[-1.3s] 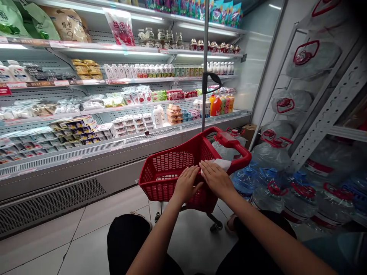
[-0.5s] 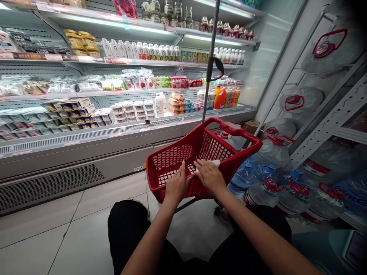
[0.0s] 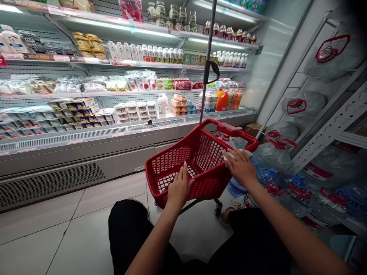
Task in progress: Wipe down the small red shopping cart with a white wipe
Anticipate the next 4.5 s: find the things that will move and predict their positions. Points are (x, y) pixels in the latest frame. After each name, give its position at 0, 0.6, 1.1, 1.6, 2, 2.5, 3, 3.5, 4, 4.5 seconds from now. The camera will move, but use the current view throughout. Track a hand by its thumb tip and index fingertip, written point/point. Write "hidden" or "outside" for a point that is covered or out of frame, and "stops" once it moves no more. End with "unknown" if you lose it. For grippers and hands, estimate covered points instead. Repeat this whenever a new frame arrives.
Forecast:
small red shopping cart: (196, 163) (196, 161) (195, 161) (194, 158) (195, 160) (197, 155) (192, 151) (188, 146) (190, 144) (190, 144)
white wipe: (240, 155) (222, 160) (211, 164) (193, 171) (210, 164) (202, 172) (209, 159) (206, 158) (207, 160) (206, 163)
left hand: (192, 179)/(187, 162) (187, 187)/(182, 169) (187, 191)/(180, 170) (180, 186)/(176, 167) (190, 203)/(188, 174) (197, 188)/(193, 165) (205, 188)/(201, 164) (194, 172)/(193, 154) (196, 170)/(196, 152) (196, 170)/(198, 153)
right hand: (225, 162)/(221, 152) (215, 164)/(213, 154) (208, 170)/(202, 160) (182, 185)/(175, 174) (208, 170)/(203, 162) (198, 186)/(191, 176) (204, 164)/(202, 160) (205, 169)/(202, 160) (198, 172)/(195, 159) (200, 167)/(199, 160)

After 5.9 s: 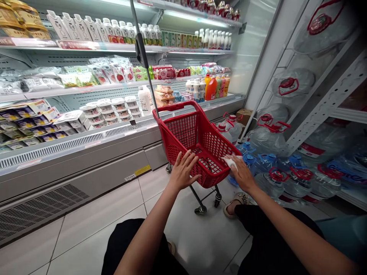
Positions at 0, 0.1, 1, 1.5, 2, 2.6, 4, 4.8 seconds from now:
small red shopping cart: (195, 147) (194, 146) (182, 151) (184, 147) stops
white wipe: (231, 162) (233, 158) (221, 161) (197, 157) (227, 156) (219, 155) (191, 156) (229, 162)
left hand: (201, 176)/(199, 156) (202, 175)/(201, 157) (179, 159)/(175, 144) (181, 162)/(183, 144) (175, 161)/(178, 144) (178, 164)/(182, 145) (178, 171)/(177, 149) (182, 163)/(183, 148)
right hand: (231, 166)/(225, 156) (234, 161)/(228, 152) (220, 165)/(216, 156) (186, 160)/(183, 146) (225, 159)/(223, 147) (211, 159)/(207, 146) (188, 158)/(181, 150) (226, 164)/(219, 157)

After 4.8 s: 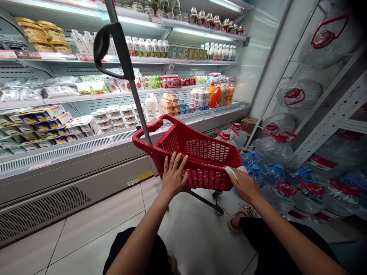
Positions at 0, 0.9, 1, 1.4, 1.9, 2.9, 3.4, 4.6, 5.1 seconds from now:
small red shopping cart: (190, 157) (181, 163) (180, 162) (184, 159) (184, 160) (189, 157) (189, 161) (191, 161) (193, 161)
white wipe: (235, 172) (218, 181) (224, 175) (208, 187) (219, 175) (208, 188) (206, 193) (205, 167) (192, 184)
left hand: (187, 171)/(188, 156) (204, 195)/(192, 177) (207, 198)/(192, 176) (198, 198)/(193, 172) (196, 194)/(183, 169) (197, 202)/(199, 178) (196, 205)/(190, 179) (189, 200)/(173, 173) (194, 197)/(181, 174)
right hand: (232, 175)/(225, 167) (217, 188)/(210, 179) (223, 182)/(216, 174) (202, 199)/(196, 184) (218, 183)/(212, 176) (204, 200)/(194, 184) (207, 206)/(196, 191) (208, 178)/(199, 164) (194, 192)/(184, 178)

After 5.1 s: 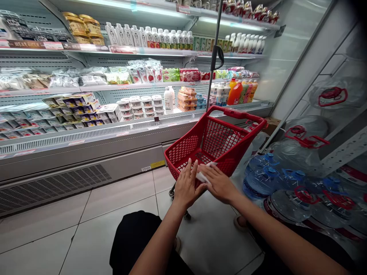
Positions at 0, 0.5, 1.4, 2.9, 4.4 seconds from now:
white wipe: (205, 173) (205, 166) (213, 164) (255, 145) (217, 156)
left hand: (207, 184)/(196, 162) (206, 179)/(192, 158) (207, 183)/(198, 161) (223, 179)/(218, 158) (196, 181)/(192, 164)
right hand: (207, 180)/(198, 167) (206, 180)/(198, 165) (220, 175)/(210, 160) (256, 155)/(252, 139) (212, 161)/(209, 151)

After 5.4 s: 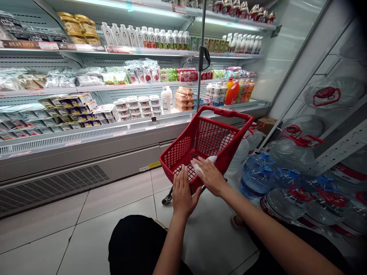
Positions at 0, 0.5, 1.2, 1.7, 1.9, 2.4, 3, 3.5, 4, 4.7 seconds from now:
white wipe: (203, 164) (218, 153) (217, 164) (214, 176) (221, 175) (228, 173) (238, 165) (239, 173) (244, 172) (251, 169)
left hand: (199, 187)/(187, 169) (186, 181)/(185, 164) (205, 186)/(202, 168) (200, 173)/(200, 159) (201, 175)/(201, 160) (224, 188)/(216, 163) (213, 177)/(210, 159) (222, 184)/(220, 162) (219, 176)/(213, 155) (203, 166)/(204, 150)
right hand: (198, 173)/(192, 161) (214, 156)/(209, 148) (215, 168)/(209, 159) (202, 185)/(198, 170) (219, 179)/(213, 166) (216, 180)/(212, 167) (236, 171)/(230, 159) (235, 180)/(229, 166) (228, 172)/(226, 158) (243, 176)/(242, 161)

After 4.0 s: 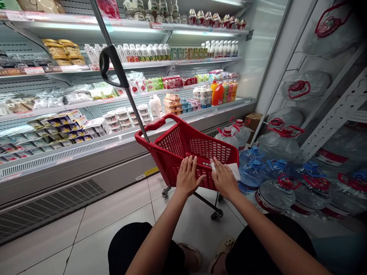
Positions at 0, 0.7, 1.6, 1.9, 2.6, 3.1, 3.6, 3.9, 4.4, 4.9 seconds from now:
white wipe: (228, 170) (233, 166) (219, 162) (202, 164) (193, 162) (230, 163) (210, 162) (228, 169) (219, 179) (226, 180)
left hand: (205, 176)/(198, 157) (189, 168)/(188, 154) (189, 168)/(188, 153) (184, 170)/(190, 152) (184, 167)/(185, 144) (185, 172)/(189, 157) (190, 170)/(189, 153) (194, 166)/(188, 154) (195, 169)/(194, 159) (188, 168)/(185, 156)
right hand: (214, 171)/(211, 158) (227, 174)/(225, 160) (209, 168)/(205, 155) (195, 170)/(189, 156) (188, 165)/(181, 153) (223, 165)/(218, 156) (208, 166)/(203, 157) (225, 171)/(219, 166) (216, 182)/(208, 169) (227, 189)/(216, 177)

